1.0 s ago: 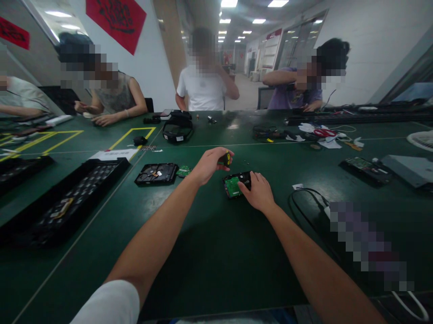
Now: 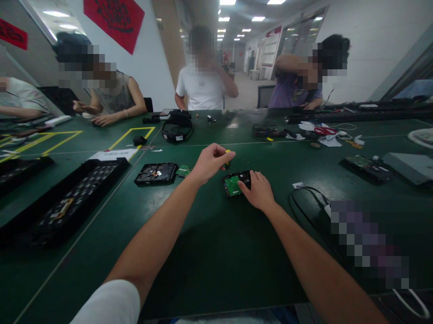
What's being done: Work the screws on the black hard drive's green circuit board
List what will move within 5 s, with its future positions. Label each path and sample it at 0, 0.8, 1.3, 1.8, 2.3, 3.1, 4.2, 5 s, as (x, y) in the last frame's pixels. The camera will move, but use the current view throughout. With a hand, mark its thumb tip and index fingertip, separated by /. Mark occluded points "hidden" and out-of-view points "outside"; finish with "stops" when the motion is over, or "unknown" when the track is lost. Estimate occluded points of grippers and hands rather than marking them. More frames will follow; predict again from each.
left hand: (235, 154)/(227, 155) (229, 147)/(233, 155) (237, 155)/(232, 157) (228, 148)/(234, 151) (234, 151)/(233, 155) (235, 152)/(234, 154) (231, 148)/(234, 151) (237, 155)/(232, 155)

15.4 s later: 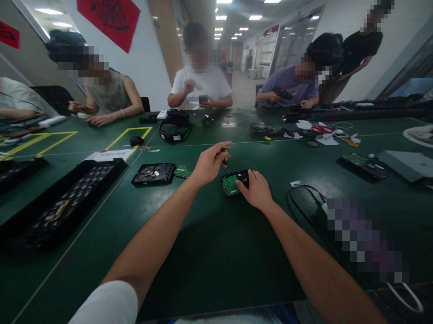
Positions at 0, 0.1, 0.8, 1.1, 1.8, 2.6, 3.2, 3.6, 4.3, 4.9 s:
left hand: (227, 154)/(232, 143) (226, 154)/(232, 143) (230, 155)/(234, 145) (229, 155)/(232, 144) (226, 155)/(230, 142) (230, 157)/(232, 148) (228, 151)/(233, 146) (231, 155)/(226, 152) (229, 154)/(231, 145) (230, 156)/(232, 145)

